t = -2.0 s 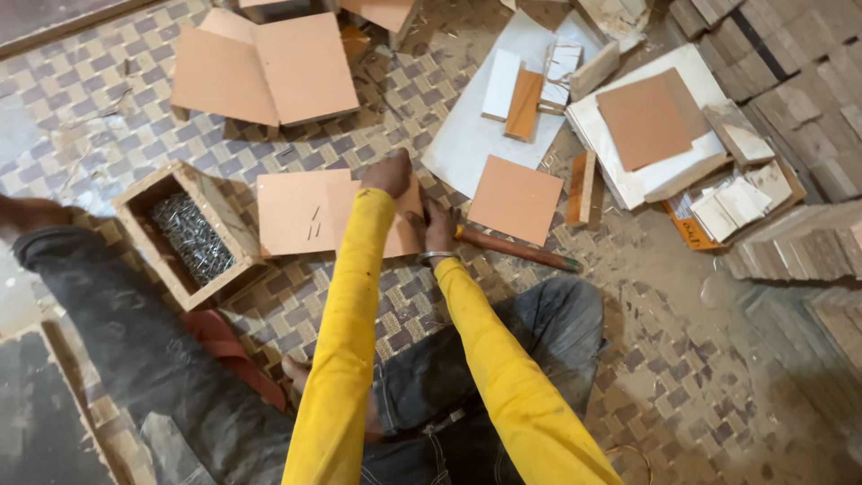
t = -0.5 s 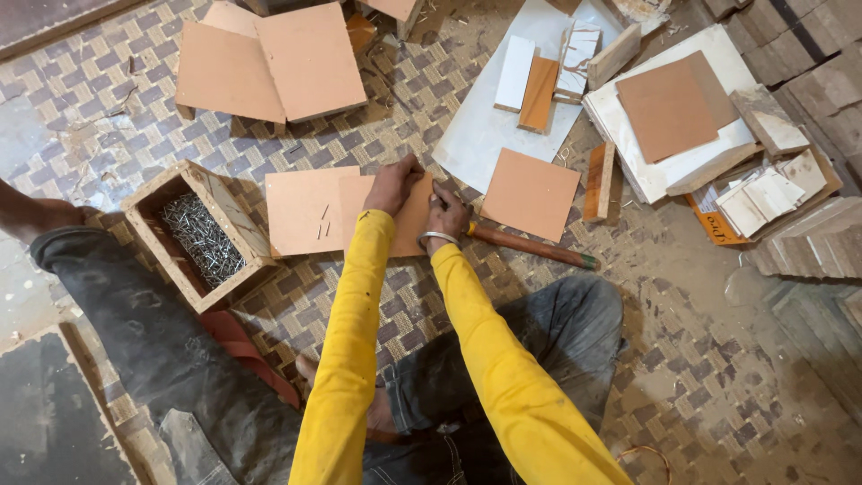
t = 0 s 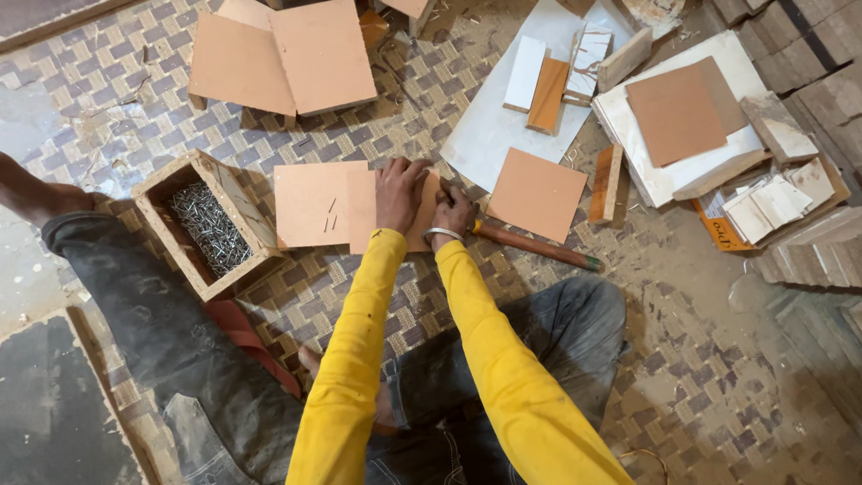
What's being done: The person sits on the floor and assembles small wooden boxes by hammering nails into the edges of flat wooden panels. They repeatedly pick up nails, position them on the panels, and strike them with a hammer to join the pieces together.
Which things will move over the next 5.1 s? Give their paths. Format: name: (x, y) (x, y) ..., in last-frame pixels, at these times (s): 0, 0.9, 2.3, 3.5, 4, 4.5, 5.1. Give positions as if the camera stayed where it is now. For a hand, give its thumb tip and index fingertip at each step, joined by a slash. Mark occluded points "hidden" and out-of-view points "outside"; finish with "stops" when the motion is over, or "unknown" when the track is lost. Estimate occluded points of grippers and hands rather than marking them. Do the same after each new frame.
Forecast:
hammer with wooden handle: (529, 244) (529, 244) (522, 240) (497, 206) (501, 199) (503, 190) (501, 209)
right hand: (439, 186)/(439, 170) (439, 188)/(441, 173) (510, 258)/(526, 225) (499, 218)/(525, 224) (506, 215)/(526, 218) (510, 209)/(528, 217) (505, 222)/(526, 223)

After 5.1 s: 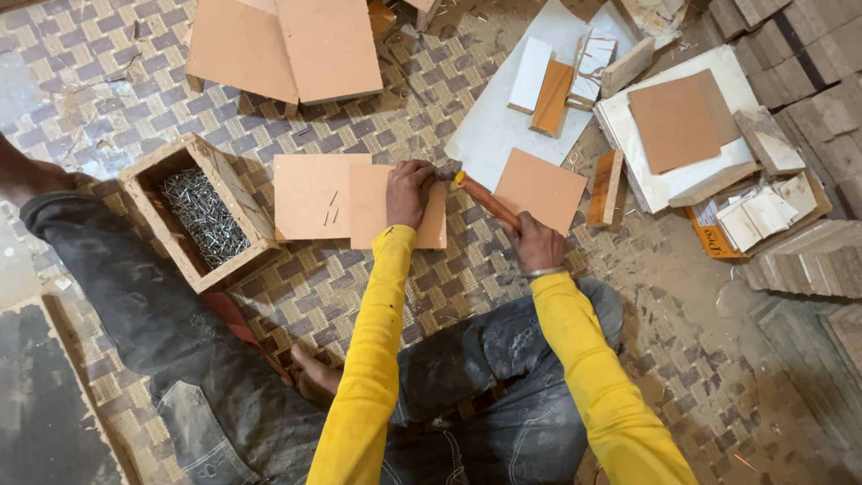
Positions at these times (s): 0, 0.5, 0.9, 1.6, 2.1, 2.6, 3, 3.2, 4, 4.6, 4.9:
hammer with wooden handle: (498, 209) (495, 204) (510, 200) (503, 190) (521, 164) (528, 202) (522, 229) (544, 244) stops
peach square wooden box panel: (397, 206) (399, 207) (400, 205) (401, 206) (403, 205) (401, 199) (401, 199) (401, 199) (433, 226) (428, 211) (417, 191)
left hand: (435, 175)/(435, 169) (419, 184)/(418, 154) (420, 183)/(420, 157) (424, 183)/(422, 157) (424, 179)/(423, 155) (399, 173)/(402, 151) (328, 184)/(325, 183) (334, 190)/(330, 192) (334, 177)/(330, 175) (419, 239)/(420, 245) (410, 216)/(408, 211)
right hand: (500, 221)/(521, 224) (501, 218)/(524, 222) (510, 211)/(523, 214) (518, 210)/(530, 208) (527, 192)/(539, 206) (528, 211)/(549, 213) (505, 228)/(517, 211) (458, 212)/(471, 180) (430, 253)/(433, 242) (445, 230)/(433, 230) (497, 207)/(526, 197)

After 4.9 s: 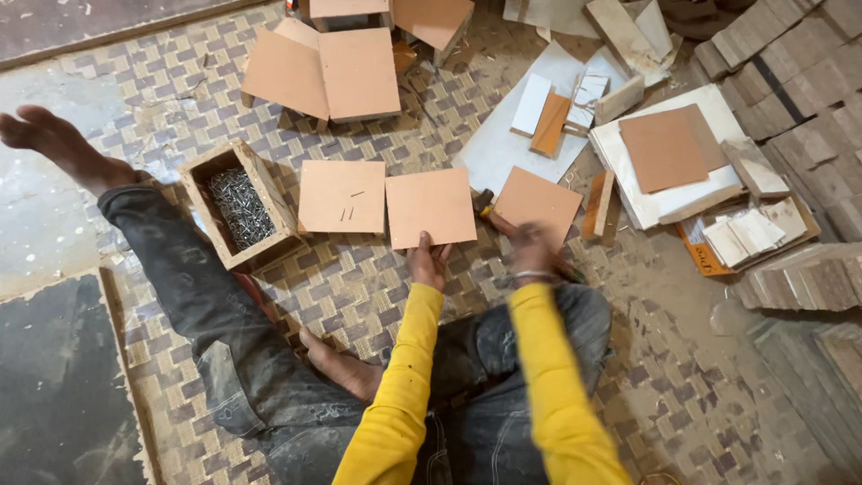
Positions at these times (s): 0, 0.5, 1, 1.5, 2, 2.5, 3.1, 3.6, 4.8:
orange-faced wooden block: (598, 203) (515, 214) (483, 224) (476, 254) (470, 254) hidden hidden hidden hidden
right hand: (504, 227)/(533, 220) (512, 233)/(533, 219) (483, 258)/(506, 223) (470, 261)/(482, 248) (463, 257)/(478, 254) (464, 258)/(476, 255) (465, 258)/(479, 255) (482, 256)/(483, 240) (471, 251)/(482, 248)

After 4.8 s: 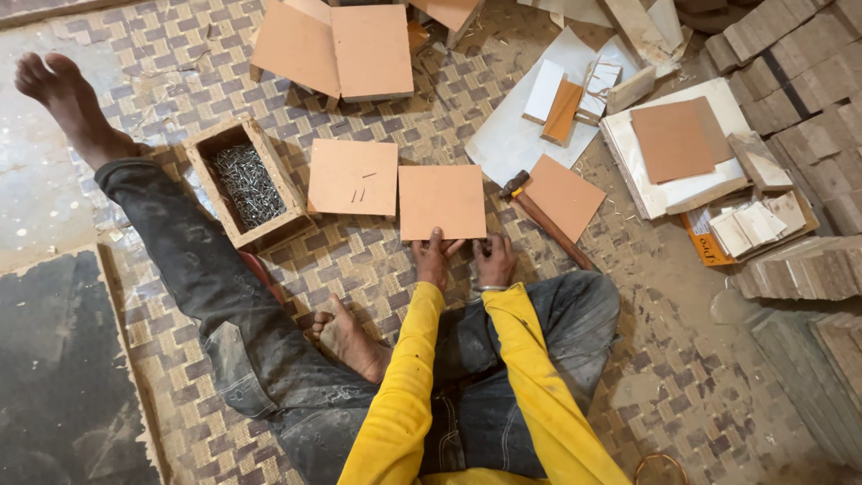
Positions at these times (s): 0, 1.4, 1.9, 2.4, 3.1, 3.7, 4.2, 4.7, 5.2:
small steel nail: (368, 175) (368, 175) (368, 175) (368, 175) (368, 175) (368, 175) (368, 175) (426, 198) (481, 219)
left hand: (438, 224)/(427, 218) (437, 224)/(429, 218) (437, 225)/(430, 219) (439, 224)/(434, 218) (439, 224)/(432, 216) (440, 222)/(431, 215) (444, 254)/(442, 250) (367, 174)/(365, 171) (477, 220)/(479, 214)
right hand: (474, 239)/(485, 235) (474, 242)/(487, 226) (483, 242)/(488, 226) (485, 243)/(489, 230) (486, 241)/(490, 230) (479, 238)/(494, 223) (479, 241)/(480, 222) (474, 239)/(476, 220) (482, 236)/(488, 226)

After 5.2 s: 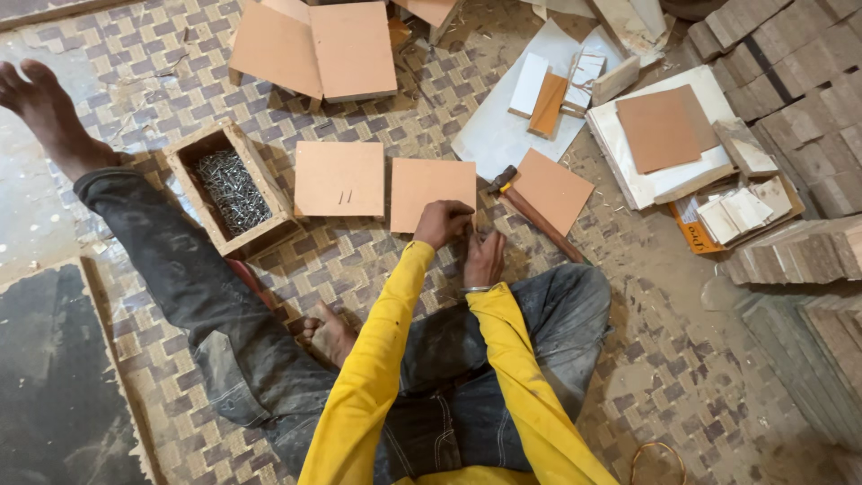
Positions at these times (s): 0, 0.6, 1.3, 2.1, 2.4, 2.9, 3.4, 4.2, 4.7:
right hand: (474, 232)/(479, 222) (474, 242)/(466, 224) (539, 230)/(542, 214) (525, 226)/(547, 226) (530, 230)/(552, 231) stops

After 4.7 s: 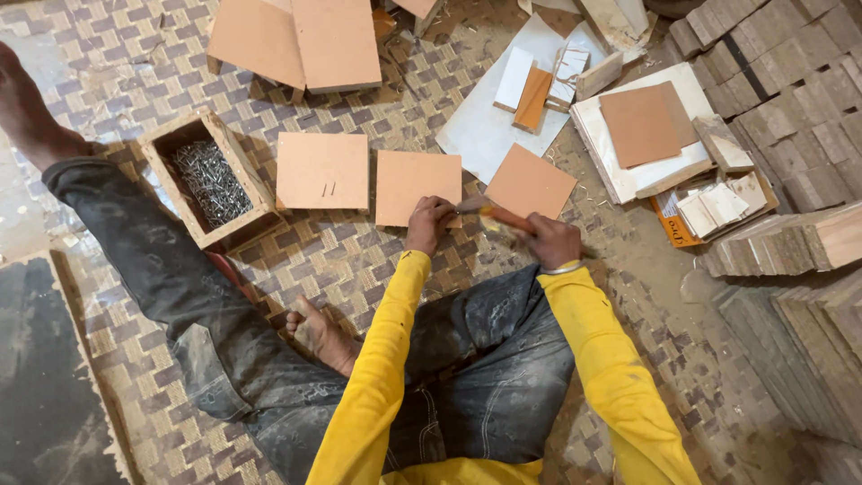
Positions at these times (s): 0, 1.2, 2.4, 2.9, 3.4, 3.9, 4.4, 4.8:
hammer with wooden handle: (523, 224) (526, 229) (525, 231) (523, 222) (526, 226) (524, 228) (526, 231) (522, 244)
left hand: (451, 214)/(453, 209) (455, 214)/(456, 209) (440, 211)/(444, 196) (443, 211)/(446, 197) (444, 212)/(447, 197) (445, 212)/(448, 197) (450, 186)/(447, 170) (460, 178)/(449, 163)
right hand: (513, 230)/(531, 226) (514, 235)/(534, 232) (512, 231)/(531, 228) (515, 230)/(534, 222) (517, 235)/(534, 228) (513, 235)/(529, 227) (512, 220)/(528, 209) (442, 215)/(460, 189)

